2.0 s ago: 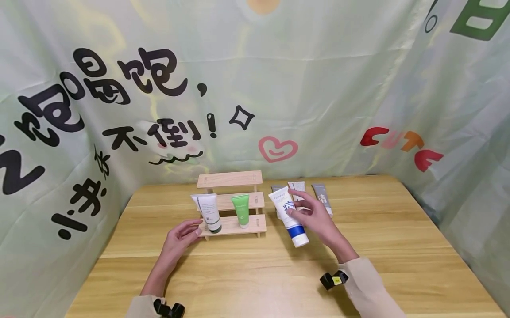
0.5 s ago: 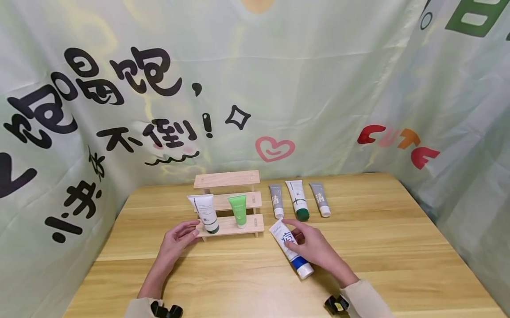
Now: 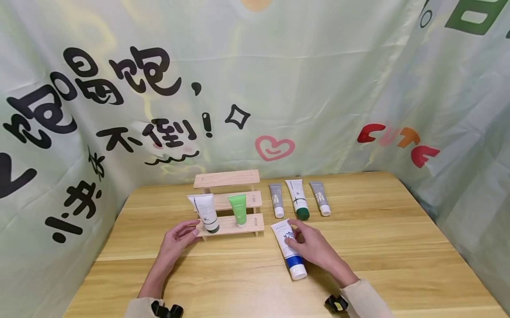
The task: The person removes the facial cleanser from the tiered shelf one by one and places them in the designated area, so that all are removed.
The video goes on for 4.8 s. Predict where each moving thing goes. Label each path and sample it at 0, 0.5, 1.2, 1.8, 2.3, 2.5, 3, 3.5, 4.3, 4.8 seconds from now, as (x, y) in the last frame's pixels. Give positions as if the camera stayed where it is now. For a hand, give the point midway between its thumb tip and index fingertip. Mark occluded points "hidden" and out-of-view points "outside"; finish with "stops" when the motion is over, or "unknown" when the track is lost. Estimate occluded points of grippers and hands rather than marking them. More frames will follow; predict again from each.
light green cleanser tube: (239, 210) (239, 210) (239, 210) (239, 210) (239, 210) (239, 210) (238, 211) (238, 211) (242, 213) (252, 216)
right hand: (290, 231) (289, 232) (291, 225) (274, 213) (257, 205) (250, 205) (244, 208) (243, 210) (247, 211) (254, 211)

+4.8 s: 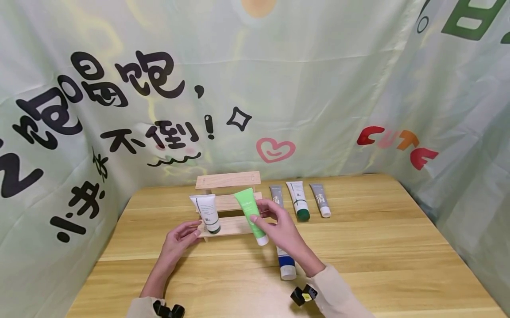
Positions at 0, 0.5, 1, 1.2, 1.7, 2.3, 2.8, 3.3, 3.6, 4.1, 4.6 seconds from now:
light green cleanser tube: (253, 216) (266, 220) (282, 227) (289, 230) (300, 237) (306, 243) (309, 247) stops
right hand: (255, 212) (271, 215) (287, 218) (293, 220) (305, 224) (311, 231) (314, 236) stops

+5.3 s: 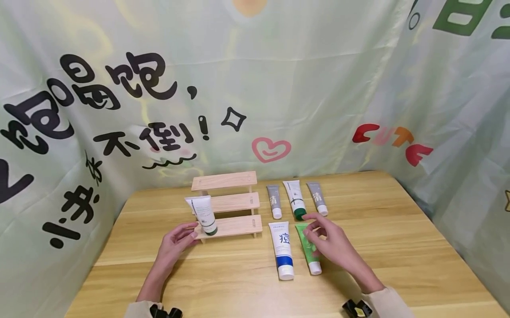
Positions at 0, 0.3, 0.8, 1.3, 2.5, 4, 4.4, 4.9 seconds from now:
white cleanser tube with dark green cap: (204, 216) (204, 216) (204, 216) (204, 216) (204, 216) (206, 216) (214, 216) (224, 218)
right hand: (307, 227) (295, 222) (272, 218) (249, 215) (215, 211) (213, 215) (219, 214) (229, 214)

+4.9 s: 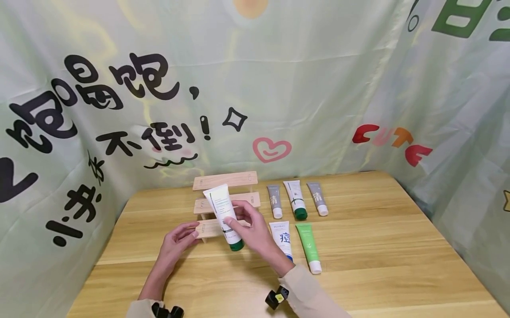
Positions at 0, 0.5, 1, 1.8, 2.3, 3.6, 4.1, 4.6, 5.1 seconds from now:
white cleanser tube with dark green cap: (225, 217) (240, 218) (256, 222) (285, 226) (304, 226) (331, 243) (333, 245) stops
right hand: (230, 213) (246, 211) (262, 212) (289, 218) (309, 217) (333, 229) (336, 231) (340, 229) (342, 228)

